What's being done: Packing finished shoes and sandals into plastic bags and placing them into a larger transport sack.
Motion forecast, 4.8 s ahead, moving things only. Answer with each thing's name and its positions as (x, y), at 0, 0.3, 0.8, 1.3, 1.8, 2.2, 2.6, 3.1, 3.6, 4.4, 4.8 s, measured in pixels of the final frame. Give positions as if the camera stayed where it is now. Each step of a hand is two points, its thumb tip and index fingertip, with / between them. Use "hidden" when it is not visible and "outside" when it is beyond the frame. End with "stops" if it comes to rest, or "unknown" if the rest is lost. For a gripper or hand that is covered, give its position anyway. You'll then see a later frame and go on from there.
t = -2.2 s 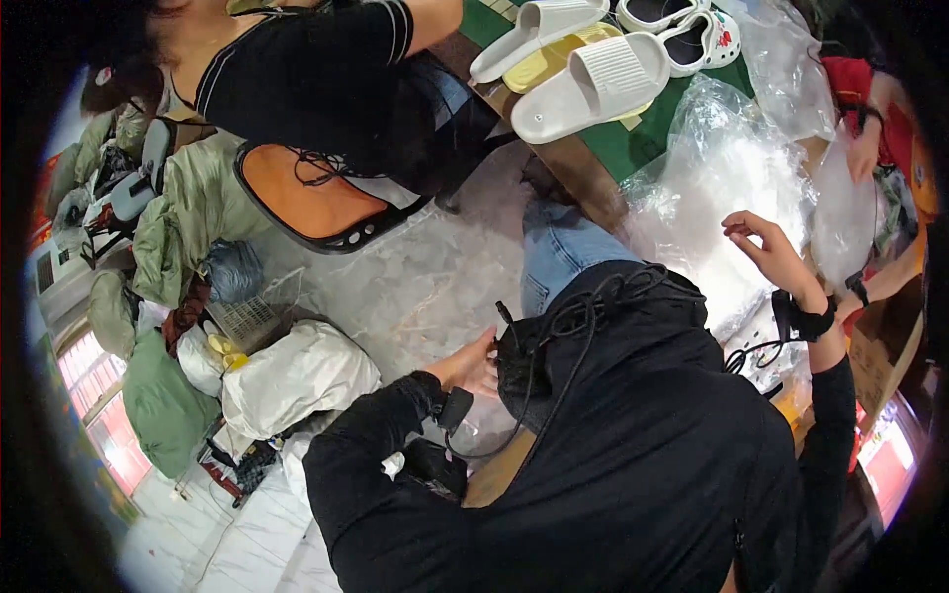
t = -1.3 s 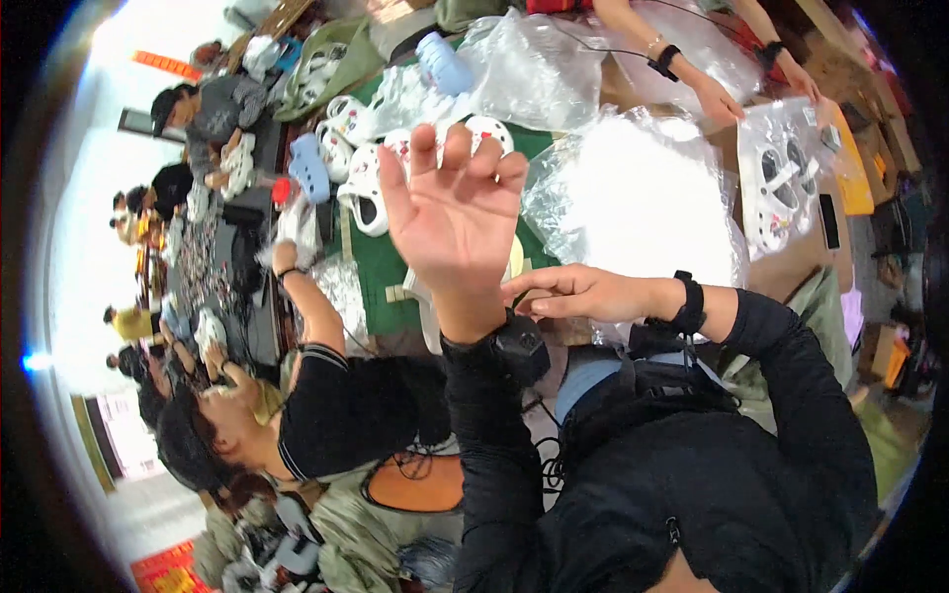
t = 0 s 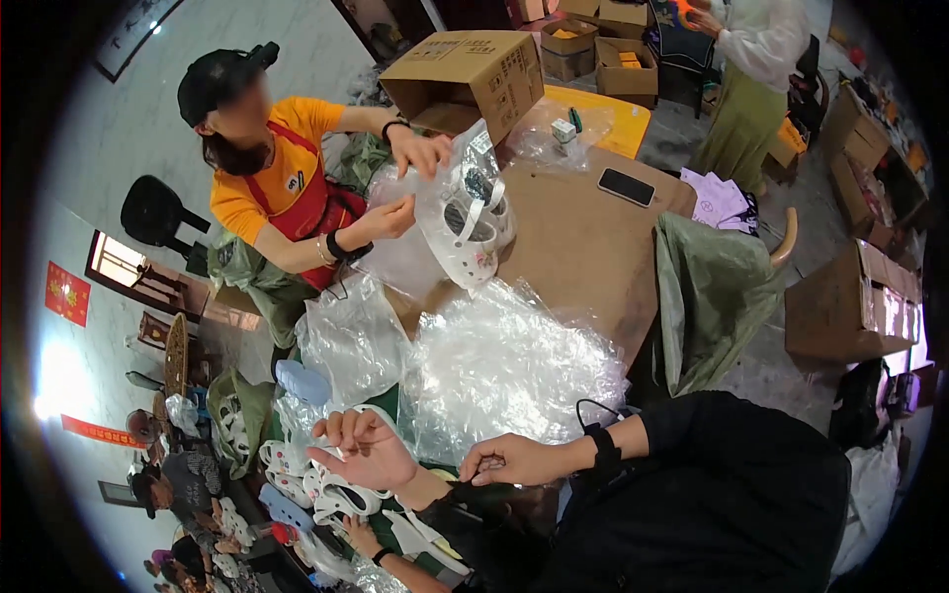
left hand: (315, 451)/(323, 436) (355, 517)/(354, 510) (334, 418)/(350, 396) (331, 401)/(335, 385) (330, 423)/(338, 410) (549, 395)/(555, 378) (599, 385)/(596, 369) (637, 381)/(622, 349) (623, 405)/(620, 376) (628, 434)/(621, 428) (611, 405)/(618, 400)
right hand: (477, 487)/(469, 483) (485, 483)/(480, 480) (493, 468)/(487, 469) (495, 444)/(485, 441) (484, 456)/(474, 449) (461, 405)/(453, 407) (523, 243)/(506, 250) (640, 170)/(644, 156) (605, 552)/(597, 570) (759, 502)/(735, 501) (734, 519)/(689, 529)

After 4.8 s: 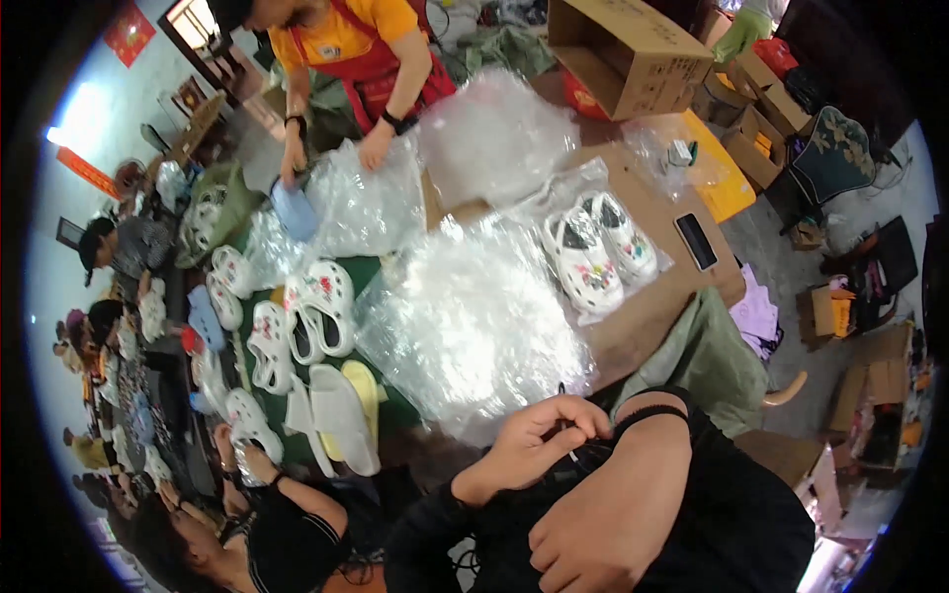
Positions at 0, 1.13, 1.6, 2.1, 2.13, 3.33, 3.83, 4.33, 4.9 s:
pair of white clogs with charms: (319, 310) (319, 310) (319, 310) (319, 310) (319, 310) (319, 310) (319, 310) (318, 303) (265, 268)
left hand: (585, 435)/(592, 433) (538, 356)/(541, 324) unknown
right hand: outside (460, 464)/(441, 450) unknown

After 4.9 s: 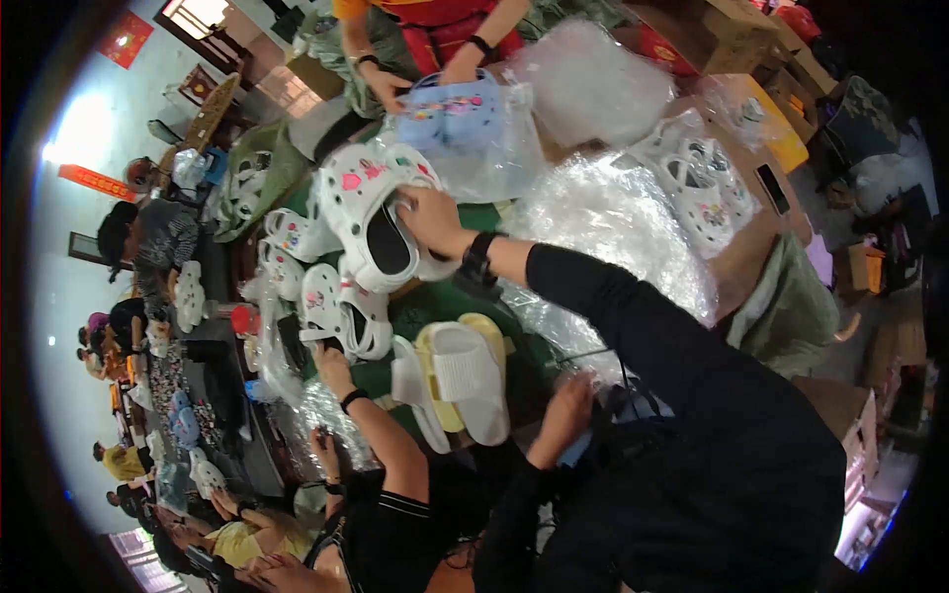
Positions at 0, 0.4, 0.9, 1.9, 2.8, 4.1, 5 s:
pair of white clogs with charms: (383, 211) (662, 188) (710, 356) (671, 325) (626, 273) (595, 258) (595, 258)
bagged pair of white clogs: (701, 190) (701, 190) (701, 190) (701, 190) (701, 190) (701, 190) (721, 200)
clear plastic bag: (615, 245) (615, 245) (615, 245) (598, 256) (605, 264) (598, 281) (596, 279)
left hand: (589, 391)/(590, 375) (627, 350)/(625, 324) (593, 332)/(598, 295) (600, 342)/(596, 324) (624, 343)/(594, 308) (594, 369)/(598, 363) (613, 332)/(606, 329)
right hand: (400, 206)/(396, 191) (710, 193)/(702, 180) (733, 341)/(721, 331) (667, 341)/(662, 332) (639, 290)/(640, 271) (654, 188)/(652, 182) (729, 176)/(715, 163)

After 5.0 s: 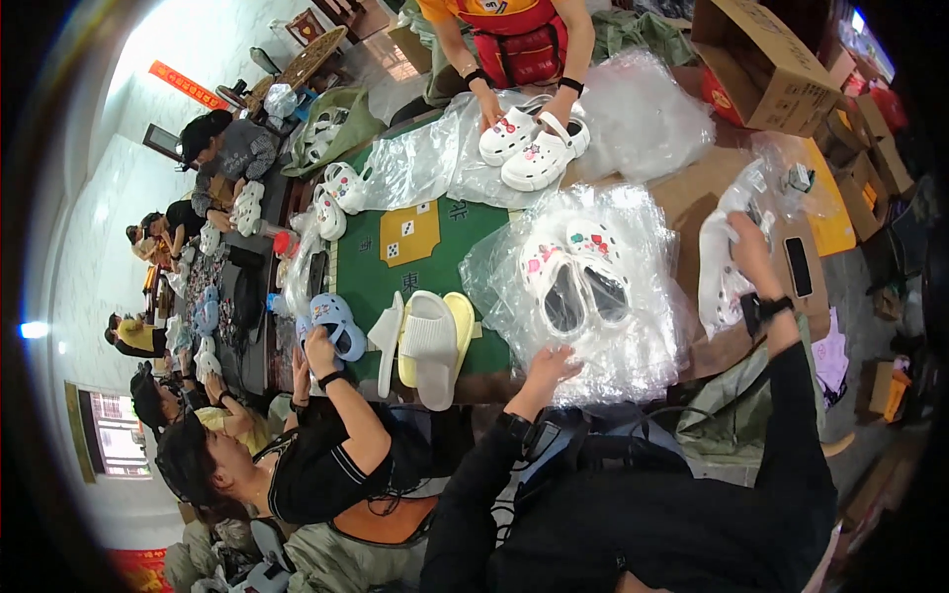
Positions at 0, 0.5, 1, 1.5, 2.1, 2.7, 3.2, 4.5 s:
pair of white clogs with charms: (575, 274) (597, 252) (648, 309) (620, 299) (725, 322) (774, 472) (769, 434) (736, 448)
bagged pair of white clogs: (733, 259) (752, 216) (700, 227) (681, 248) (718, 244) (797, 396) (796, 404) (749, 431)
clear plastic bag: (578, 296) (592, 276) (632, 320) (624, 319) (733, 302) (783, 457) (769, 437) (736, 453)
green woven sack: (727, 408) (727, 408) (727, 408) (727, 408) (727, 408) (727, 408) (764, 390) (786, 453)
left hand: (571, 348)/(569, 345) (611, 286)/(618, 276) (626, 291)/(638, 290) (651, 318)/(664, 314) (530, 310)/(525, 294) (651, 341)/(669, 321) (649, 418)/(672, 406) (649, 435)/(657, 439)
right hand: (741, 236)/(730, 218) (803, 194)/(794, 184) (762, 265)/(757, 258) (702, 341)/(702, 318) (798, 298)/(801, 295) (838, 478)/(840, 480) (785, 493)/(796, 485) (742, 485)/(743, 486)

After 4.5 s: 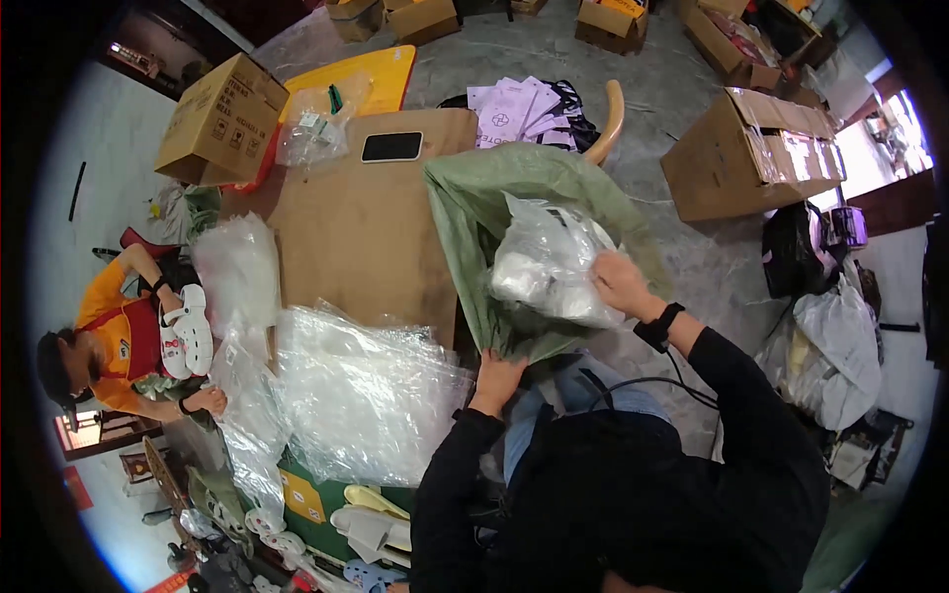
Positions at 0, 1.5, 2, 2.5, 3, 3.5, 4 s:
pair of white clogs with charms: (543, 285) (506, 316) (506, 316) (506, 316) (506, 316) (506, 316) hidden
bagged pair of white clogs: (555, 237) (510, 276) (510, 276) (510, 276) (510, 276) (510, 276) hidden
clear plastic bag: (552, 282) (507, 310) (507, 310) (507, 310) (507, 310) (507, 310) hidden
green woven sack: (541, 245) (533, 212) (523, 229) (515, 236) (518, 238) (520, 255) (475, 269)
left hand: (515, 365)/(525, 354) (499, 372)/(506, 364) (510, 372)/(517, 366) (508, 373)/(510, 368) (501, 368)/(498, 369) (498, 372)/(496, 363) (427, 464)/(419, 454)
right hand: (600, 273)/(602, 272) (623, 113)/(617, 110) (547, 191)/(537, 165) (561, 207)/(559, 189) (528, 266)/(514, 239) (591, 345)/(598, 327) (463, 331)/(474, 322)

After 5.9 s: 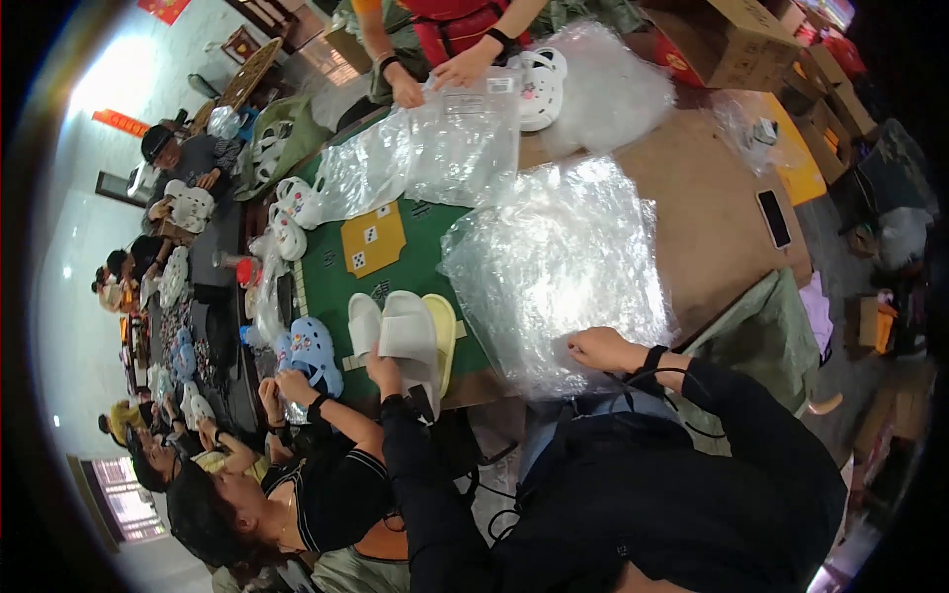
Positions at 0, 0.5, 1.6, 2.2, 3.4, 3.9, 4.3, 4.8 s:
pair of light grey slides: (396, 341) (548, 283) (632, 280) (772, 266) (687, 264) (636, 360) (669, 328) (635, 319)
clear plastic bag: (560, 274) (560, 274) (554, 255) (697, 242) (631, 264) (625, 259) (625, 259) (625, 239)
left hand: (387, 352)/(380, 339) (543, 291)/(538, 279) (521, 288)/(514, 282) (698, 246)/(683, 225) (587, 311)/(588, 287) (592, 336)/(588, 305) (552, 310)/(565, 284) (567, 323)/(570, 288)
right hand: (574, 355)/(577, 349) (564, 344)/(562, 333) (637, 311)/(648, 292) (775, 296)/(783, 283) (711, 281)/(714, 261) (665, 369)/(650, 348) (689, 331)/(685, 319) (653, 336)/(645, 320)

